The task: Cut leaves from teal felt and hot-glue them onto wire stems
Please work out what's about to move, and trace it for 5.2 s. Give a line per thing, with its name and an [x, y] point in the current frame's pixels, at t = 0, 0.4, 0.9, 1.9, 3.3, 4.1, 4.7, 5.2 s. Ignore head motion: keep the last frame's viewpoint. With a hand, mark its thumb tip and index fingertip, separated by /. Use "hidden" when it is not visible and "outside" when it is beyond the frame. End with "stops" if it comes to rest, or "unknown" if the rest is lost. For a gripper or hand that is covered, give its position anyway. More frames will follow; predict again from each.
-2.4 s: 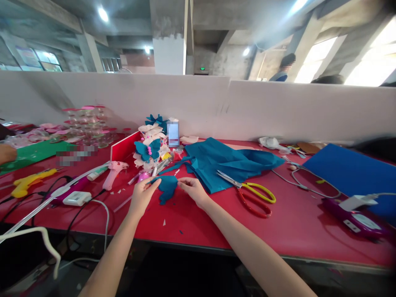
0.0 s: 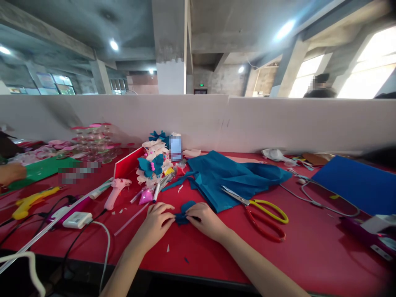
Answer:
left hand: [173, 217]/[176, 219] [169, 215]/[172, 217] [169, 215]/[171, 217] [172, 219]/[176, 216] [172, 218]/[177, 215] [179, 219]/[184, 218] [181, 216]/[184, 218] [188, 216]/[185, 210]
right hand: [186, 217]/[183, 220] [192, 218]/[185, 215] [192, 215]/[186, 217] [194, 216]/[187, 218] [193, 214]/[191, 218] [195, 214]/[192, 219] [182, 238]/[182, 215] [192, 223]/[185, 217]

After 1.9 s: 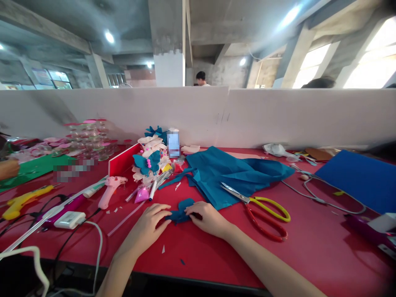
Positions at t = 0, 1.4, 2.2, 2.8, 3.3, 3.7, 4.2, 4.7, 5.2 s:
left hand: [168, 218]/[173, 215] [169, 217]/[173, 213] [176, 218]/[181, 216] [177, 215]/[181, 217] [184, 215]/[182, 209] [185, 220]/[183, 208] [183, 217]/[180, 208] stops
right hand: [192, 215]/[184, 217] [191, 213]/[188, 216] [192, 212]/[189, 217] [178, 238]/[178, 214] [188, 222]/[181, 217] [184, 231]/[180, 218] [184, 229]/[182, 216] [185, 223]/[180, 216] [186, 224]/[180, 216]

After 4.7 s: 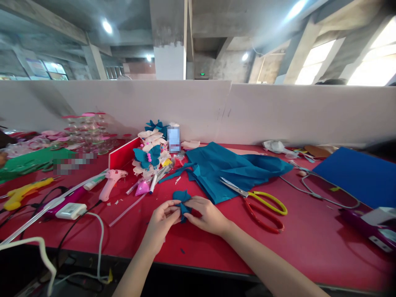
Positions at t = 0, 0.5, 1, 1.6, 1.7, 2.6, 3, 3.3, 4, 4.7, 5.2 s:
teal felt wing cutout: [183, 203] [182, 203] [182, 202] [182, 203] [183, 202] [211, 209] [199, 214] [200, 210] stops
rounded teal felt cutout: hidden hidden hidden hidden hidden [181, 202] [180, 198] [170, 190] [163, 183] stops
left hand: [182, 208]/[180, 202] [181, 208]/[180, 203] [184, 213]/[181, 203] [182, 212]/[178, 200] [179, 208]/[173, 196] [182, 210]/[183, 202] [182, 207]/[181, 195] [174, 197]/[174, 187] [173, 153]/[173, 142] [178, 141]/[173, 131] [192, 175]/[188, 181]
right hand: [185, 216]/[180, 209] [186, 216]/[180, 209] [185, 217]/[181, 211] [188, 204]/[186, 207] [189, 204]/[186, 205] [217, 213]/[225, 212] [202, 221]/[197, 207] [203, 219]/[199, 204] [206, 211]/[199, 204] [203, 213]/[198, 205] [205, 209]/[199, 202]

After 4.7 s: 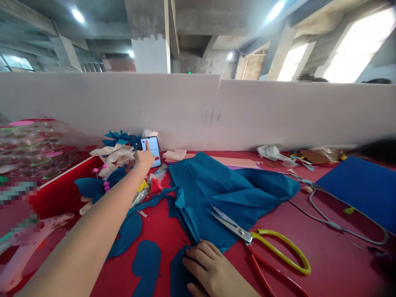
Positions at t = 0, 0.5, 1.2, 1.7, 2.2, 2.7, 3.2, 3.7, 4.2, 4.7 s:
narrow teal felt wing cutout: [147, 267] [147, 267] [147, 267] [157, 272] stops
left hand: [155, 155]/[149, 141] [170, 212]/[165, 221] [154, 276]/[164, 242] [159, 282]/[169, 244] [162, 287]/[173, 249] [161, 285]/[173, 249] [160, 283]/[173, 250] [173, 248]/[180, 237] [179, 251]/[183, 234] [179, 248]/[184, 231]
right hand: [186, 286]/[179, 266] [189, 285]/[179, 265] outside/[175, 262] outside/[175, 264] outside/[174, 263] outside/[174, 263] outside/[174, 263] outside/[174, 267] [161, 168]/[163, 167] [158, 161]/[159, 161]

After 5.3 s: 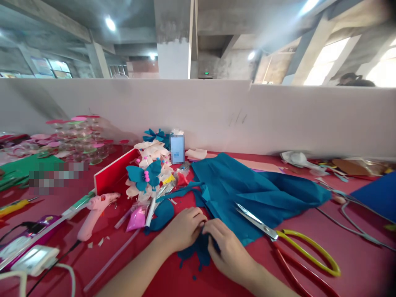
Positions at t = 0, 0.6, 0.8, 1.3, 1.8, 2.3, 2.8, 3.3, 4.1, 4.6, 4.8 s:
teal felt wing cutout: [204, 250] [203, 247] [203, 248] [209, 239] stops
narrow teal felt wing cutout: [187, 252] [186, 242] [188, 244] [185, 251] stops
left hand: [203, 225]/[207, 225] [192, 223]/[195, 221] [200, 243]/[200, 225] [204, 239]/[204, 224] [203, 236]/[204, 222] [197, 235]/[201, 225] [198, 236]/[203, 225] [198, 233]/[201, 224] [202, 247]/[203, 225] stops
right hand: [211, 239]/[202, 238] [208, 249]/[199, 248] [210, 242]/[201, 240] [182, 161]/[184, 160] [186, 158]/[187, 159] [203, 232]/[199, 205] [183, 161]/[184, 160] [180, 159]/[181, 159] [203, 202]/[198, 204] [180, 161]/[182, 160] [181, 163]/[184, 163]

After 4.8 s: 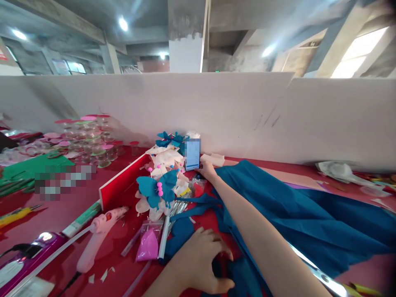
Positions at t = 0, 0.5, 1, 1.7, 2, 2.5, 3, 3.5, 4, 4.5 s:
left hand: [233, 294]/[232, 262] [232, 292]/[232, 262] [232, 288]/[231, 262] [232, 282]/[231, 263] [232, 280]/[231, 262] [231, 280]/[231, 263] [231, 277]/[231, 262] stops
right hand: [195, 169]/[198, 169] [195, 169]/[200, 171] [199, 168]/[200, 166] [205, 172]/[204, 173] [200, 160]/[196, 147] [203, 166]/[192, 158] [206, 163]/[196, 152] [204, 165]/[192, 155] [205, 161]/[195, 150] [203, 158]/[196, 144]

